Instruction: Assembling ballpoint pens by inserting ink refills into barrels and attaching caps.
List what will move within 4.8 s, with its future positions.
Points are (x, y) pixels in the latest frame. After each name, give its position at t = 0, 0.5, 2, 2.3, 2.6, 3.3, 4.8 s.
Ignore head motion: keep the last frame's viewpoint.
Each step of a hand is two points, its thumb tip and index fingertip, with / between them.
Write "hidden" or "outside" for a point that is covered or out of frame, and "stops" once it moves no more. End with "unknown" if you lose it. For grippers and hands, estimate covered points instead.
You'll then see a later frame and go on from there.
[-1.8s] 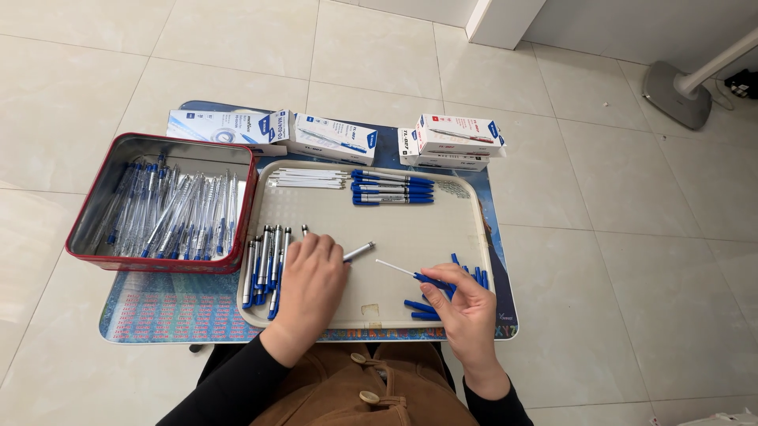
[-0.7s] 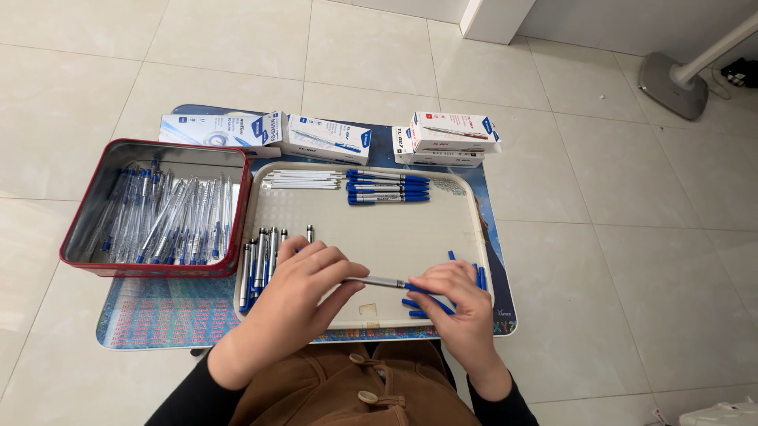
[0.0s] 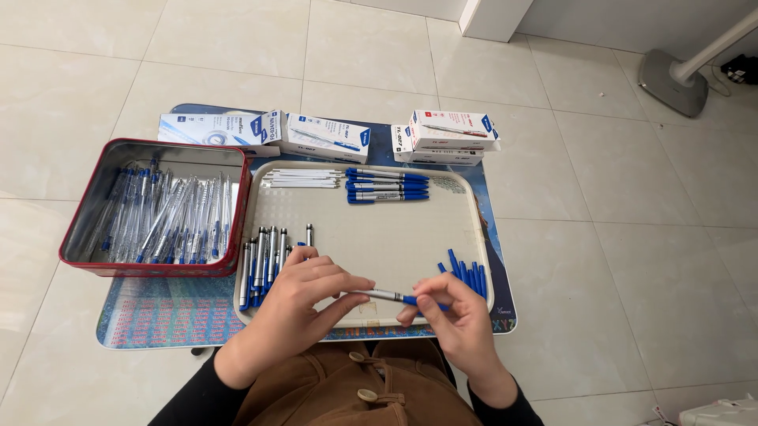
silver pen barrel with blue clip: (367, 292) (366, 296) (368, 309) (351, 305) (267, 281) (260, 282) (372, 189)
blue pen grip section: (424, 303) (415, 307) (406, 311) (389, 329) (332, 315) (326, 316) (408, 187)
left hand: (369, 298)/(371, 289) (363, 301)/(364, 292) (365, 313)/(366, 304) (341, 300)/(365, 308) (227, 252)/(280, 320) (220, 263)/(297, 261) (314, 247)/(312, 239)
right hand: (419, 298)/(413, 298) (411, 300)/(396, 306) (398, 308)/(391, 324) (381, 334)/(372, 333) (395, 313)/(382, 313) (388, 314)/(379, 312) (405, 186)/(400, 179)

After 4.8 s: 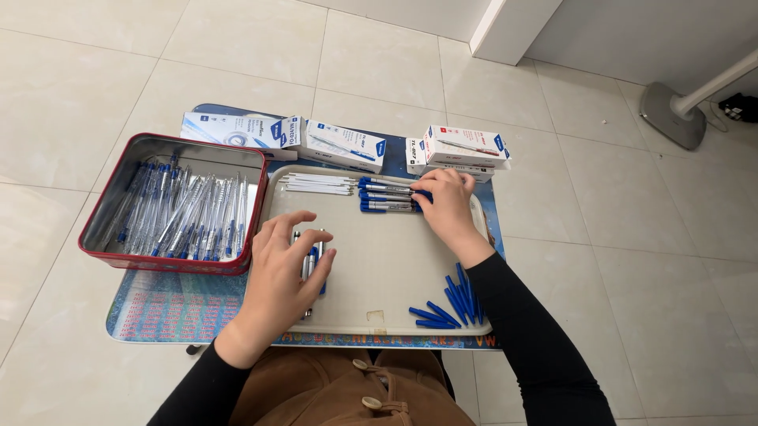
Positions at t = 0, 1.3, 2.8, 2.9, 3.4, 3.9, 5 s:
white ink refill: hidden (337, 180) (394, 292) (395, 293) (377, 289) (379, 286) (413, 261)
blue pen grip section: (443, 314) (443, 314) hidden hidden (441, 304) (426, 301) (437, 282)
small metal spring: hidden (466, 194) (413, 293) (424, 294) (403, 292) (401, 291) hidden
left hand: (329, 249)/(328, 242) (317, 195)/(326, 190) (354, 299)/(377, 292) (356, 301)/(373, 298) (340, 292)/(358, 288) (328, 294)/(355, 286) (335, 258)/(316, 250)
right hand: (416, 195)/(412, 188) (470, 208)/(466, 206) (417, 298)/(410, 292) (419, 302)/(413, 281) (433, 307)/(433, 301) (415, 308)/(415, 298) (430, 284)/(428, 275)

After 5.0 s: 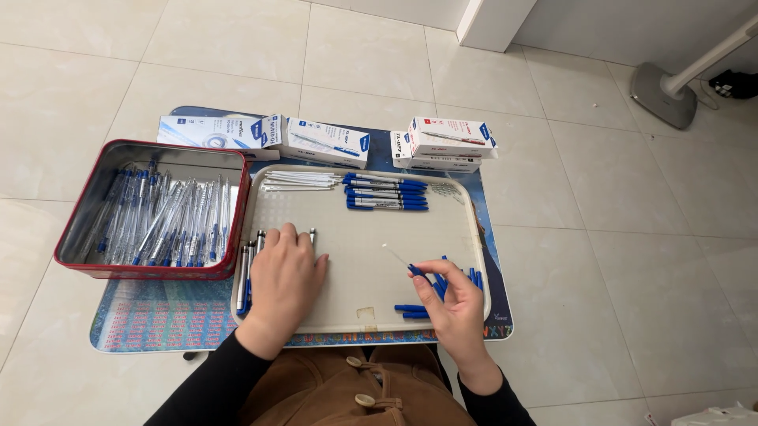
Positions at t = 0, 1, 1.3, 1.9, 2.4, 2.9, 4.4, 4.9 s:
blue pen grip section: (423, 277) (418, 278) (412, 284) (414, 301) (411, 294) (413, 300) (334, 304) (334, 304)
silver pen barrel with blue clip: (311, 244) (339, 254) (364, 273) (372, 288) (371, 289) (372, 291) (260, 278) (254, 276)
left hand: (323, 257)/(303, 250) (318, 253)/(338, 252) (362, 272)/(360, 272) (369, 290)/(369, 284) (369, 291)/(369, 285) (370, 294)/(368, 287) (218, 250)/(299, 252) (185, 251)/(300, 241)
right hand: (416, 279)/(414, 270) (412, 282)/(408, 271) (403, 289)/(402, 278) (401, 299)/(394, 308) (412, 291)/(404, 294) (398, 302)/(393, 296) (390, 308)/(382, 301) (388, 301)/(382, 297)

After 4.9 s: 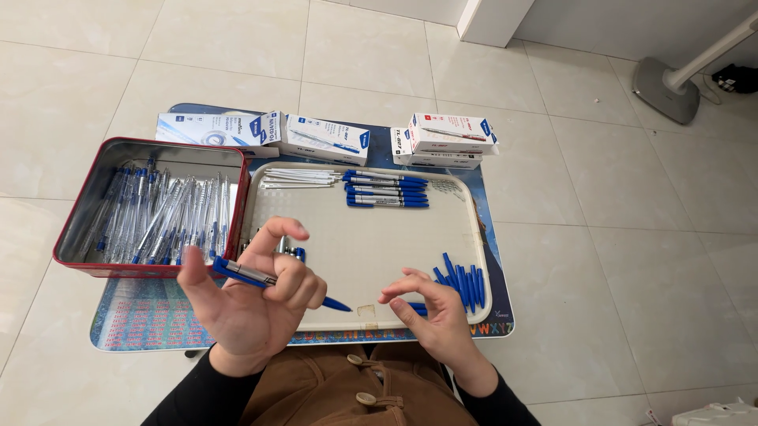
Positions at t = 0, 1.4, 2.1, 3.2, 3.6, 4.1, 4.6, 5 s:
blue pen grip section: (335, 304) (413, 193) hidden hidden hidden hidden hidden hidden
silver pen barrel with blue clip: (255, 277) (377, 193) hidden hidden hidden hidden hidden hidden
white ink refill: hidden hidden hidden (330, 183) (369, 214) (383, 283) stops
small metal spring: hidden hidden hidden (444, 195) (438, 201) (422, 282) (409, 281) (408, 282)
left hand: (185, 252)/(301, 242) (310, 242)/(312, 221) (302, 201)/(306, 191) (305, 197)/(309, 192) (337, 232)/(345, 228) (368, 280)/(373, 278) stops
right hand: (390, 301)/(383, 297) (410, 195)/(408, 190) (461, 193)/(457, 189) (448, 198)/(445, 193) (443, 200)/(444, 203) (425, 282)/(419, 282) (414, 283)/(409, 280) (409, 287)/(403, 282)

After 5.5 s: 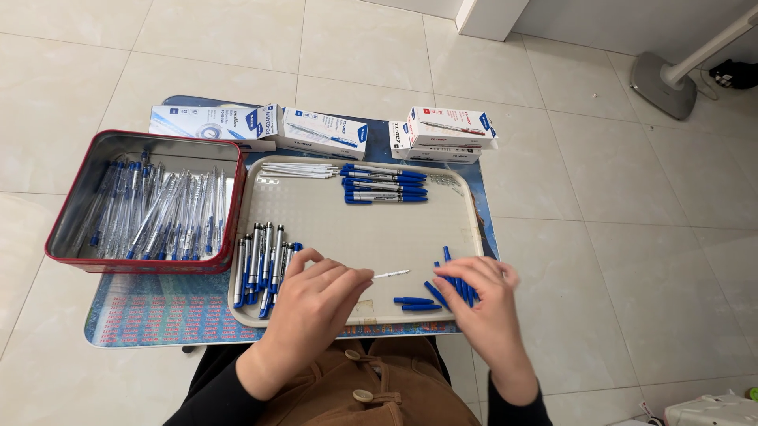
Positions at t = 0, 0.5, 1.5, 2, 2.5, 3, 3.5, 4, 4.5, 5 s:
white ink refill: (379, 276) (378, 278) (383, 289) (421, 260) (389, 268) (379, 269) (375, 269) hidden hidden hidden
blue pen grip section: hidden (432, 296) (408, 294) (426, 276) (407, 282) (398, 285) (396, 284) (401, 288) (403, 293) (403, 298)
silver pen barrel with blue clip: (293, 256) (293, 256) (293, 256) (297, 261) (321, 258) (332, 247) (323, 244) (354, 266) (347, 284) (349, 290)
left hand: (367, 277)/(365, 281) (365, 276)/(363, 281) (369, 287)/(382, 284) (313, 269)/(289, 268) (328, 265)/(316, 267) (336, 252)/(334, 246) (325, 244)/(325, 242) (354, 269)/(354, 263) (345, 281)/(342, 298) (350, 287)/(348, 304)
right hand: (432, 284)/(433, 277) (426, 300)/(428, 295) (400, 303)/(403, 295) (425, 281)/(425, 272) (405, 291)/(406, 280) (397, 293)/(397, 283) (397, 293)/(396, 285) (395, 294)/(396, 286) (399, 298)/(399, 290) (395, 302)/(394, 295)

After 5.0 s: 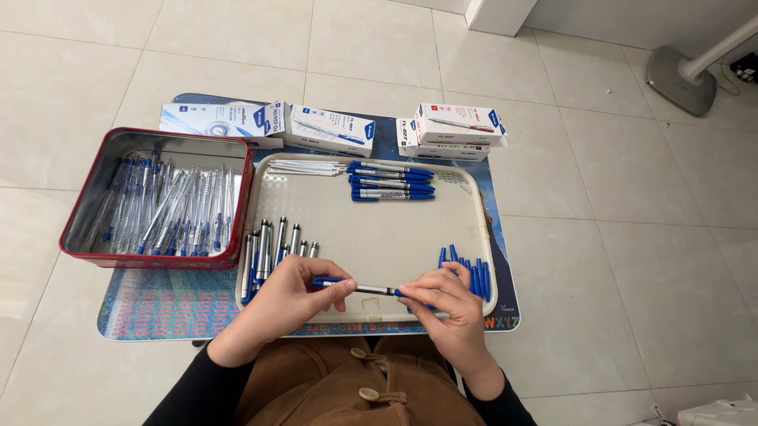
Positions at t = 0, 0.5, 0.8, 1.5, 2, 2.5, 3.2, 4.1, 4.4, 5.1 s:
blue pen grip section: (409, 295) (417, 292) (417, 293) (420, 292) (415, 305) (317, 305) (318, 300) (317, 293) (325, 279) (410, 201)
silver pen barrel with blue clip: (354, 286) (355, 282) (357, 283) (358, 284) (354, 294) (248, 268) (246, 271) (238, 266) (247, 269) (373, 198)
left hand: (356, 284)/(354, 301) (357, 284)/(357, 283) (358, 287)/(359, 283) (361, 289)/(361, 284) (363, 300)/(358, 294) (208, 254)/(262, 291) (205, 245)/(273, 280) (169, 248)/(273, 289) (160, 263)/(284, 285) (217, 246)/(269, 200)
right hand: (401, 299)/(400, 292) (409, 294)/(404, 302) (413, 293)/(404, 306) (406, 295)/(406, 291) (397, 309)/(391, 310) (385, 308)/(379, 305) (385, 308)/(380, 309) (385, 307)/(380, 308) (383, 296)/(380, 292) (400, 209)/(396, 204)

